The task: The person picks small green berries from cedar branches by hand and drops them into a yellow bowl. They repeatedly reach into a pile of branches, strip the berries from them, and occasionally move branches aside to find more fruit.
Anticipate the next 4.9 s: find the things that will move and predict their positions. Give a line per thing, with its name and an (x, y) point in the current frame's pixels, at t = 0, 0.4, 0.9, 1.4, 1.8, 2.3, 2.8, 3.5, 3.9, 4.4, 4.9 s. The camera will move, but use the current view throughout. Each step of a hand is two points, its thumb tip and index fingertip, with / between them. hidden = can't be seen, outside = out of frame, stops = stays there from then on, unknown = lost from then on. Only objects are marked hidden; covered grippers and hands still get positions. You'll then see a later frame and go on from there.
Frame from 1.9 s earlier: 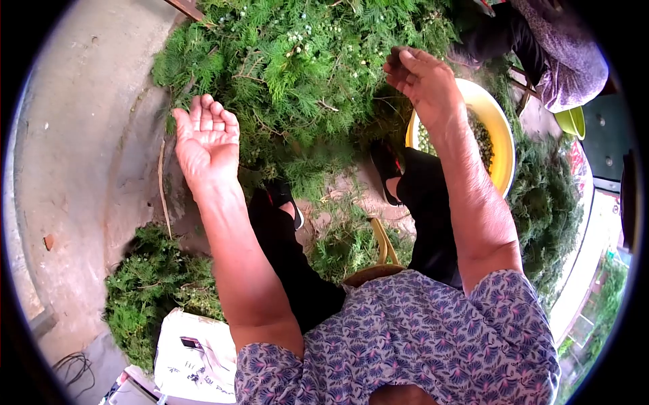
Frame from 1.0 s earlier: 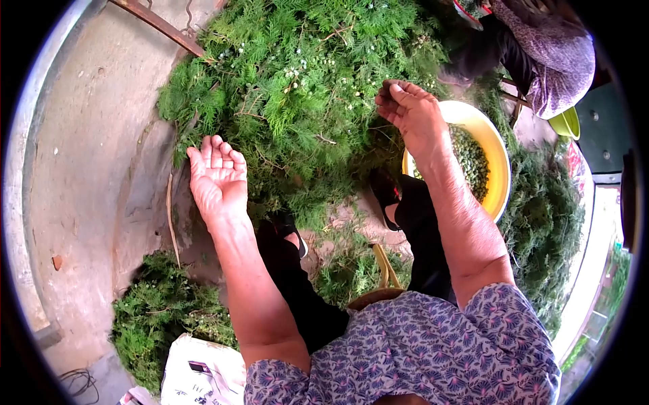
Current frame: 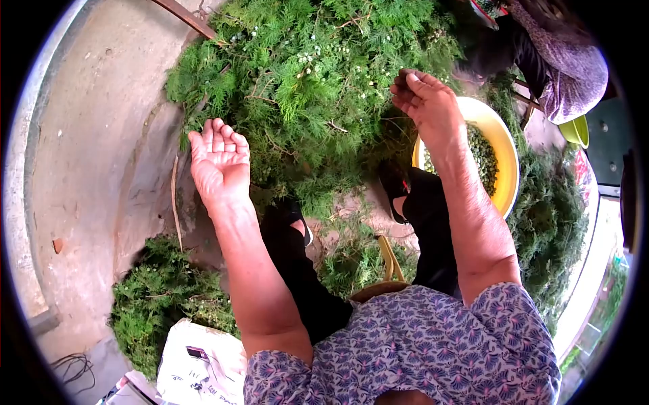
left hand: (188, 133)/(210, 123) (189, 133)/(210, 124) (212, 137)/(231, 126) (328, 249)/(315, 229) (353, 242)/(340, 212) (351, 261)/(339, 235) (406, 294)/(391, 258) unknown
right hand: (412, 75)/(404, 72) (411, 75)/(403, 73) (416, 110)/(411, 103) (455, 261)/(476, 233) (459, 280)/(481, 252) (433, 271)/(448, 235) (413, 246)/(423, 220) (432, 249)/(444, 218) (586, 139)/(597, 132) (430, 221)/(435, 210) (426, 224)/(431, 211)

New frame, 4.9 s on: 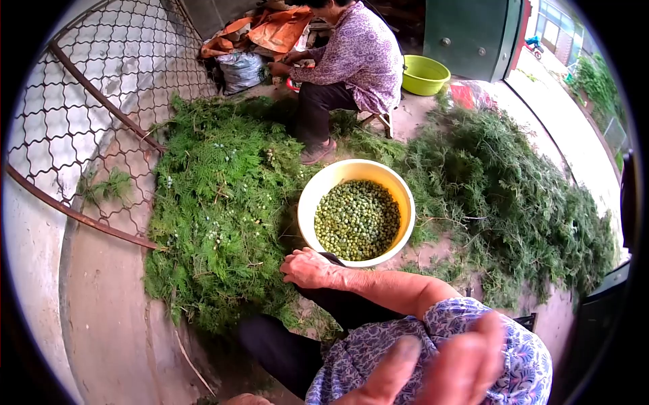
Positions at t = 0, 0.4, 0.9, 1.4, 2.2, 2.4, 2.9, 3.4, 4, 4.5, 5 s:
leafy cedar sprig: hidden hidden hidden hidden hidden hidden (198, 266) (164, 271) (166, 282) (163, 276) (165, 272)
left hand: (443, 346)/(486, 328) (376, 365)/(371, 380) unknown
right hand: (288, 282)/(290, 273) (290, 279)/(293, 271) (288, 278)/(285, 270) (288, 275)/(286, 268) (240, 279)/(241, 277) (216, 280)/(212, 274) (193, 264)/(200, 259) (176, 248)/(175, 256) (183, 263)/(182, 276) (179, 271)/(183, 265) (180, 262)/(182, 265)

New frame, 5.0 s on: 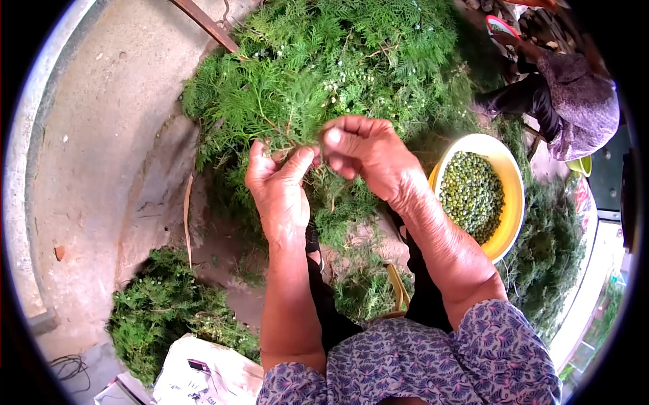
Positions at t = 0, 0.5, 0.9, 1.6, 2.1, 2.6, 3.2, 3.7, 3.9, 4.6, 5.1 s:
leafy cedar sprig: (272, 124) (284, 119) (295, 107) (347, 159) hidden hidden hidden hidden hidden hidden hidden
cedar sprig with berry clusters: (333, 87) (333, 87) (333, 87) (333, 87) (333, 87) (333, 87) (330, 93) (321, 93) (294, 125) (289, 165) (316, 159)
left hand: (307, 147)/(290, 140) (267, 143)/(257, 139) (319, 143)/(306, 131) (249, 145)/(244, 135) (214, 163)/(215, 158) (205, 166)/(209, 162) (222, 154)/(226, 145) (227, 146)/(230, 139) (239, 143)/(240, 136) (283, 145)/(278, 136) (316, 147)/(314, 137)
right hand: (331, 131)/(325, 135) (506, 101)/(487, 89) (346, 167)/(362, 134) (416, 184)/(414, 187) (536, 249)/(533, 248) (373, 136)/(369, 136) (329, 105)/(340, 97) (334, 104)/(337, 101) (320, 126)/(322, 116) (325, 148)/(330, 123) (332, 150)/(326, 133)

